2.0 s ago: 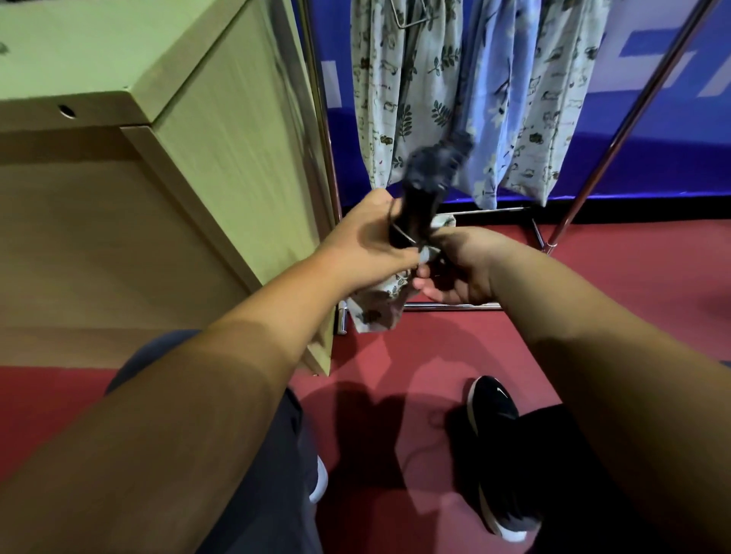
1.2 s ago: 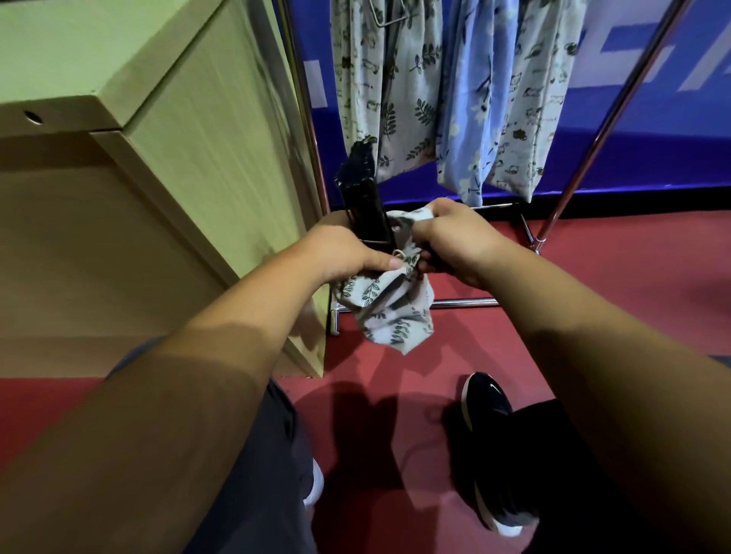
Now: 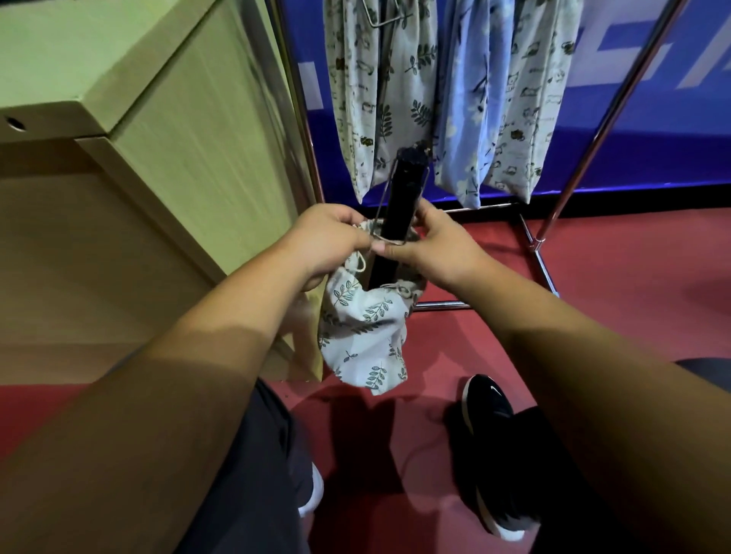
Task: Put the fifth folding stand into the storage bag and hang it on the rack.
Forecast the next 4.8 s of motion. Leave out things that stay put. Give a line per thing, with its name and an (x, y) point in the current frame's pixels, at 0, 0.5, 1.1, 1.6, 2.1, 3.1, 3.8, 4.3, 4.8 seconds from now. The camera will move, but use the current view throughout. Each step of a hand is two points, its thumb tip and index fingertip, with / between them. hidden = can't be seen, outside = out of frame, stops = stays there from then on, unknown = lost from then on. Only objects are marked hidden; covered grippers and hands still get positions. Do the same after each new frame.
black folding stand with wire loop: (399, 215) (399, 219) (402, 205) (408, 208) (396, 221) (382, 231) (378, 240) (382, 256) (381, 252)
white leaf-print drawstring bag: (365, 322) (365, 315) (381, 315) (380, 299) (371, 311) (404, 309) (371, 299) (430, 306) (388, 307)
left hand: (366, 247)/(366, 240) (357, 205)/(371, 214) (341, 247)/(361, 245) (357, 209)/(372, 208) (371, 230)/(387, 221) (392, 240)/(395, 218) (381, 269)/(364, 244) (352, 262)/(356, 267) (354, 237)/(363, 235)
right hand: (361, 251)/(381, 220) (368, 233)/(381, 218) (373, 215)/(393, 202) (372, 237)/(389, 222) (353, 255)/(365, 230) (421, 233)/(419, 236) (430, 289)/(432, 305) (417, 249)/(407, 246) (423, 263)/(405, 262)

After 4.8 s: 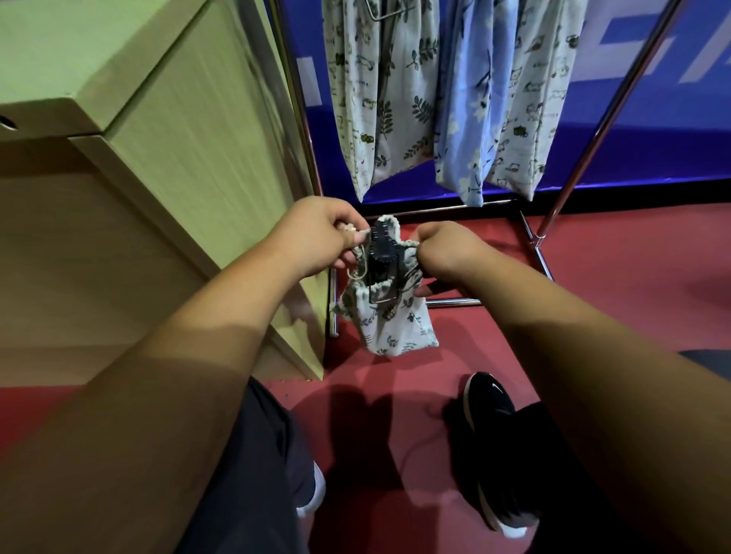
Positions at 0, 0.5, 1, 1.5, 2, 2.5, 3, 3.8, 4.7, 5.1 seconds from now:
black folding stand with wire loop: (383, 251) (371, 256) (343, 215) (356, 227) (362, 223) (366, 266) (376, 245) (361, 251) (358, 256) (362, 259)
white leaf-print drawstring bag: (391, 306) (436, 320) (389, 300) (405, 295) (395, 289) (413, 288) (406, 301) (391, 289) (380, 305) (382, 301)
left hand: (356, 235)/(364, 234) (327, 234)/(339, 236) (325, 250)/(342, 221) (327, 228)/(334, 221) (326, 219)/(336, 199) (361, 260)/(334, 265) (358, 257)/(365, 254) (359, 192)/(360, 173) (381, 220)/(388, 206) (368, 202)/(377, 199)
right hand: (425, 261)/(407, 261) (436, 260)/(409, 260) (404, 237)/(396, 237) (426, 260)/(405, 261) (440, 246)/(430, 241) (436, 253)/(436, 239) (455, 245)/(449, 232) (414, 248)/(402, 242) (394, 250)/(385, 241) (386, 259)/(375, 250)

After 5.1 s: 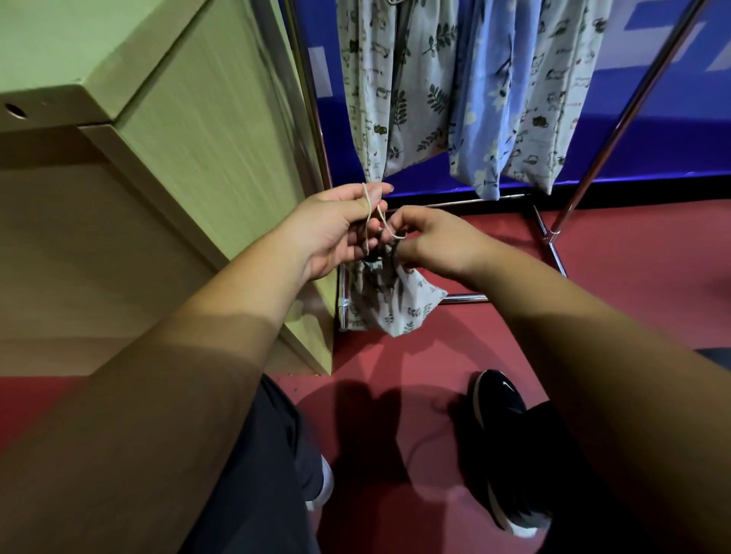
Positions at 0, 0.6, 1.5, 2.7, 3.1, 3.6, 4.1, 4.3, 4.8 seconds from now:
black folding stand with wire loop: (375, 254) (383, 238) (396, 240) (394, 260) (392, 249) (393, 255) (401, 273) (422, 261) (440, 248)
white leaf-print drawstring bag: (394, 297) (396, 292) (414, 306) (406, 309) (412, 318) (415, 308) (399, 311) (424, 307) (469, 287)
left hand: (381, 195)/(391, 193) (373, 150)/(374, 200) (350, 130)/(365, 173) (395, 147)/(374, 221) (388, 177)/(349, 244) (380, 163)/(354, 236) (410, 174)/(373, 197) (419, 170)/(397, 189) (462, 181)/(461, 174)
right hand: (399, 254)/(388, 245) (423, 177)/(419, 199) (412, 199)/(424, 190) (452, 148)/(446, 200) (431, 170)/(453, 224) (446, 153)/(462, 203) (431, 165)/(443, 220) (435, 165)/(449, 218) (453, 181)/(446, 191)

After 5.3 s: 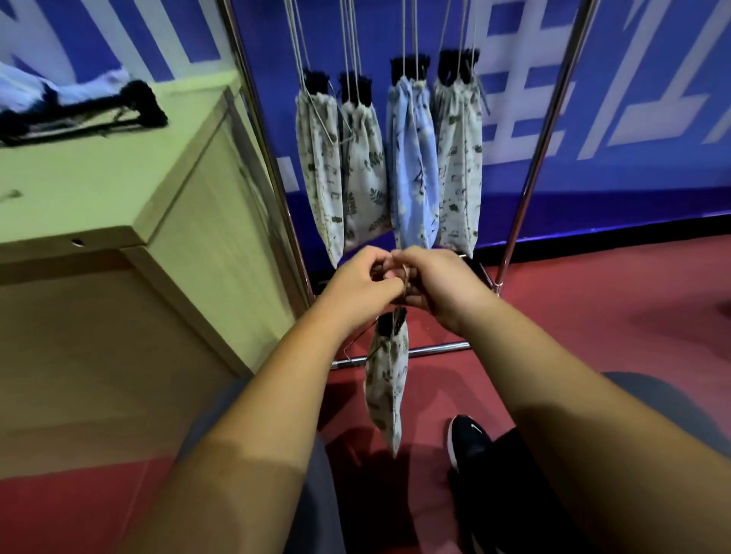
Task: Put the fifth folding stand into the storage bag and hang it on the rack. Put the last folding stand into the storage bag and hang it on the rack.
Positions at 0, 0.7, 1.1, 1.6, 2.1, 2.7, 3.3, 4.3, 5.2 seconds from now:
black folding stand with wire loop: (391, 323) (440, 320) (494, 242) (555, 164) (565, 73) (512, 41) (506, 58) stops
white leaf-print drawstring bag: (387, 383) (486, 437) (519, 341) (620, 241) (599, 109) (530, 66) (528, 60) stops
blue floral drawstring bag: (57, 89) (57, 89) (57, 89) (57, 89) (57, 89) (57, 89) (57, 89) (57, 89) (105, 80)
left hand: (401, 282)/(400, 270) (453, 228)/(445, 250) (538, 78)/(544, 106) outside outside outside outside/(434, 2) outside/(5, 92) (57, 37)/(72, 30)
right hand: (391, 260)/(381, 268) (474, 189)/(471, 212) (561, 49)/(574, 65) outside outside outside outside (92, 78)/(84, 85) (121, 95)/(122, 69)

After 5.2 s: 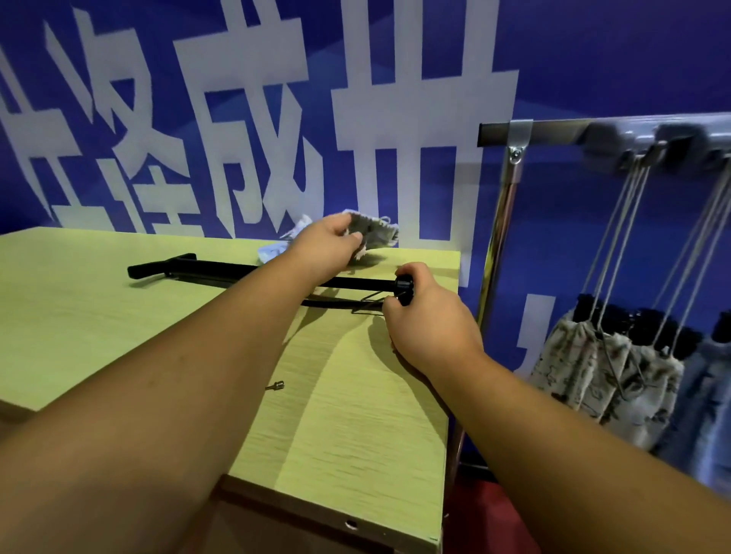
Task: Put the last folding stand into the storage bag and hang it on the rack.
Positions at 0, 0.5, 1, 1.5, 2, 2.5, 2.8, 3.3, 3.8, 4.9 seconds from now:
blue floral drawstring bag: (337, 235) (386, 226) (412, 189) (515, 276) (558, 360) (526, 467) (483, 525) outside (291, 544) outside
small metal pin: (273, 387) (273, 387) (273, 387) (273, 387) (273, 387) (273, 387) (273, 387) (273, 387) (273, 387) (273, 404)
left hand: (356, 231)/(365, 224) (364, 127)/(370, 123) (439, 71)/outside outside (662, 227)/(658, 265) (523, 418)/(494, 439) (398, 529)/(403, 504) outside outside (168, 514)/outside
right hand: (393, 291)/(400, 265) (396, 223)/(410, 248) (540, 35)/(488, 125) outside/(729, 23) outside outside (591, 482)/(645, 504) (434, 518)/(481, 533) (223, 522)/(334, 473) (283, 404)/(294, 403)

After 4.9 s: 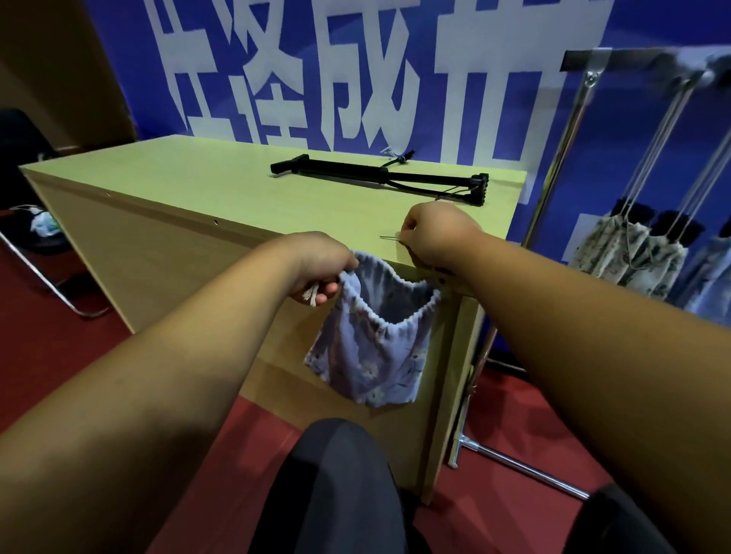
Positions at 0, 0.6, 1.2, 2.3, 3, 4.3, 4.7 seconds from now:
blue floral drawstring bag: (375, 334) (420, 350) (494, 476) (485, 474) (482, 462) stops
black folding stand with cord: (380, 177) (380, 177) (380, 177) (380, 177) (380, 177) (378, 177) (413, 189)
small metal pin: (391, 238) (469, 304) hidden hidden (544, 262) hidden hidden
left hand: (348, 267)/(344, 276) (409, 295)/(402, 303) (488, 444)/(481, 450) (495, 427)/(486, 436) (539, 270)/(541, 288) (417, 198)/(421, 198) (420, 188)/(417, 194)
right hand: (402, 232)/(405, 236) (460, 293)/(470, 304) (579, 430)/(592, 433) (530, 416)/(524, 416) (540, 241)/(525, 247) (439, 210)/(447, 196) (478, 235)/(489, 237)

